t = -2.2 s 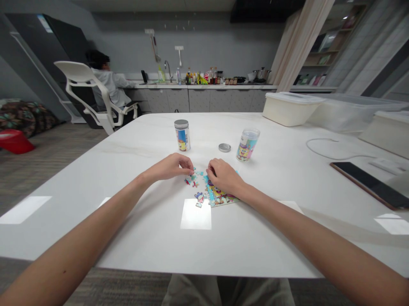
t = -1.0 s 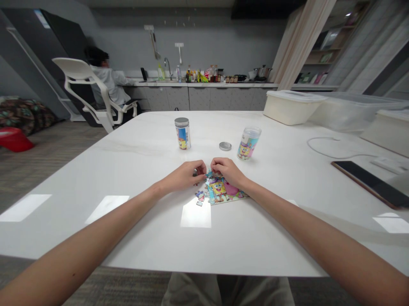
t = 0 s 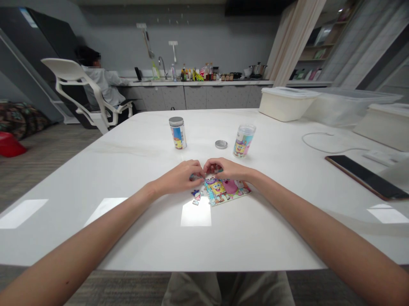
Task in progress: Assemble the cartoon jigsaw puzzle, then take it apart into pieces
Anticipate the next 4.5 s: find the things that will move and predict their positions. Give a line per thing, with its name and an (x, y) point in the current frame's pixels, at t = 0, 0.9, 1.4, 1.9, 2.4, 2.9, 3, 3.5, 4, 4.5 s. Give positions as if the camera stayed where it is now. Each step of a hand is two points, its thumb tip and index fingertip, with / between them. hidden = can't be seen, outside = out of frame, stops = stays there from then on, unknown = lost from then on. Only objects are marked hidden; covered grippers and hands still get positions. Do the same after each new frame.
left hand: (203, 180)/(205, 182) (201, 179)/(205, 177) (202, 181)/(209, 180) (201, 193)/(203, 185) (200, 189)/(195, 188) (195, 199)/(194, 195) (196, 200)/(197, 195) (200, 196)/(194, 190) (201, 199)/(189, 188) (199, 202)/(189, 189)
right hand: (217, 178)/(206, 175) (213, 163)/(208, 164) (219, 169)/(218, 169) (218, 164)/(213, 166) (219, 164)/(213, 165) (204, 195)/(201, 192) (203, 192)/(203, 194) (202, 190)/(200, 190) (203, 192)/(199, 192) (203, 197)/(204, 193)

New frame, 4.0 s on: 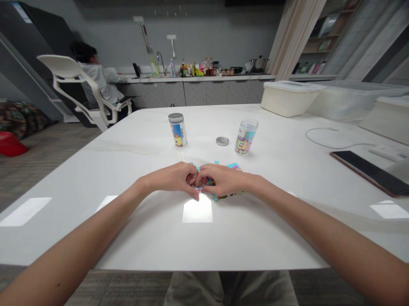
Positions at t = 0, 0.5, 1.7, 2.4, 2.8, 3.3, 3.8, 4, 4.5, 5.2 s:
cartoon jigsaw puzzle: (226, 194) (226, 194) (229, 186) (230, 188) stops
left hand: (202, 197)/(189, 186) (200, 200)/(190, 187) (196, 183)/(200, 185) (206, 183)/(201, 179) (209, 183)/(208, 182) (208, 184)/(207, 183) (203, 175)/(205, 176) (204, 174)/(204, 175) (187, 183)/(182, 174) (193, 174)/(195, 174)
right hand: (203, 190)/(199, 191) (204, 195)/(205, 191) (216, 185)/(213, 180) (215, 188)/(207, 176) (217, 184)/(212, 181) (214, 174)/(211, 174) (216, 180)/(213, 180) (214, 169)/(209, 172) (217, 172)/(215, 169) (215, 165)/(208, 165)

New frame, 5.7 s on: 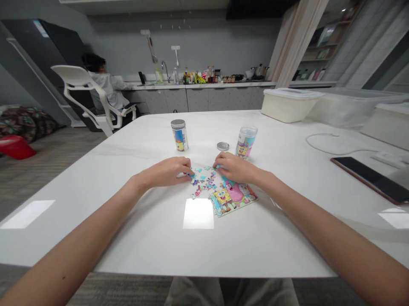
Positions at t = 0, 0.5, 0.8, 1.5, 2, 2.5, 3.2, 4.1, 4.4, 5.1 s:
left hand: (191, 177)/(193, 178) (190, 178)/(190, 178) (192, 178)/(194, 178) (193, 178)/(196, 179) (192, 181)/(195, 181) (198, 184)/(203, 185) (214, 196)/(214, 191) (213, 194)/(213, 190) (214, 195)/(215, 191) (211, 191)/(213, 190)
right hand: (219, 169)/(212, 169) (221, 166)/(214, 165) (219, 200)/(216, 193) (212, 183)/(212, 182) (219, 175)/(212, 180) (221, 176)/(213, 183) (221, 197)/(217, 189) (221, 196)/(221, 189) (223, 193)/(225, 187) (225, 189)/(223, 188)

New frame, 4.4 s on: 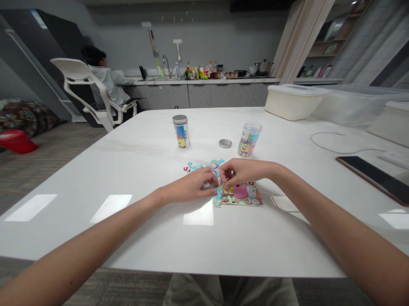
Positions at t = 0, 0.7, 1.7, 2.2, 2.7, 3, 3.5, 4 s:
left hand: (216, 192)/(217, 189) (213, 188)/(215, 187) (212, 185)/(214, 174) (218, 182)/(214, 184) (212, 192)/(212, 190) (210, 192)/(210, 195) (209, 190)/(214, 191) (210, 198)/(217, 199)
right hand: (225, 190)/(227, 185) (228, 187)/(225, 186) (224, 180)/(220, 178) (216, 176)/(215, 172) (221, 177)/(217, 174) (222, 190)/(222, 186) (219, 181)/(215, 181) (222, 190)/(221, 188)

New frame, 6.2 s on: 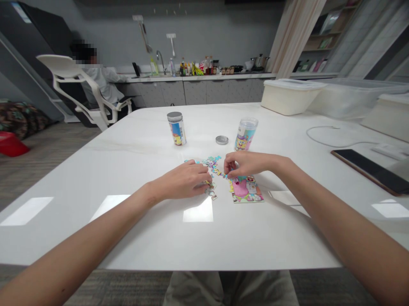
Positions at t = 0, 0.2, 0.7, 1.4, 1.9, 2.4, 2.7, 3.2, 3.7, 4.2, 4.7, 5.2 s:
left hand: (207, 185)/(209, 187) (206, 186)/(210, 188) (206, 186)/(210, 188) (206, 187)/(210, 188) (206, 187)/(210, 188) (208, 191)/(213, 192) (211, 192)/(218, 190) (209, 193)/(216, 193) (216, 186)/(215, 191) (206, 168)/(201, 174) (208, 167)/(202, 171) (203, 170)/(198, 174)
right hand: (230, 178)/(227, 176) (227, 177)/(223, 175) (234, 186)/(231, 181) (229, 181)/(228, 183) (225, 182)/(220, 183) (231, 192)/(227, 185) (231, 196)/(228, 192) (230, 185)/(225, 187) (220, 181)/(218, 179) (209, 162)/(214, 156) (210, 158)/(217, 145) (211, 162)/(210, 147)

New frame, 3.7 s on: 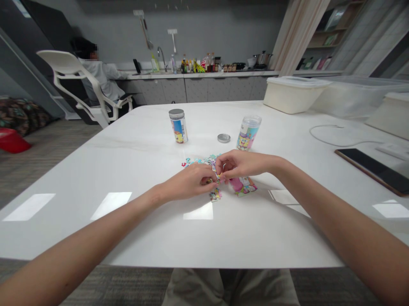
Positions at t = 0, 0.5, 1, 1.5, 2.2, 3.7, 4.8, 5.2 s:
dark purple puzzle piece: hidden hidden hidden hidden hidden (194, 173) (178, 178) (178, 178)
left hand: (218, 184)/(217, 189) (208, 166)/(202, 172) (210, 165)/(204, 169) (205, 168)/(200, 172) (187, 157)/(186, 164) (196, 176)/(198, 175) (187, 177)/(184, 179) (181, 167)/(182, 165)
right hand: (222, 179)/(220, 178) (211, 160)/(216, 154) (212, 156)/(219, 142) (213, 160)/(212, 145) (226, 157)/(220, 158) (218, 173)/(213, 172) (225, 159)/(216, 163) (227, 154)/(217, 157)

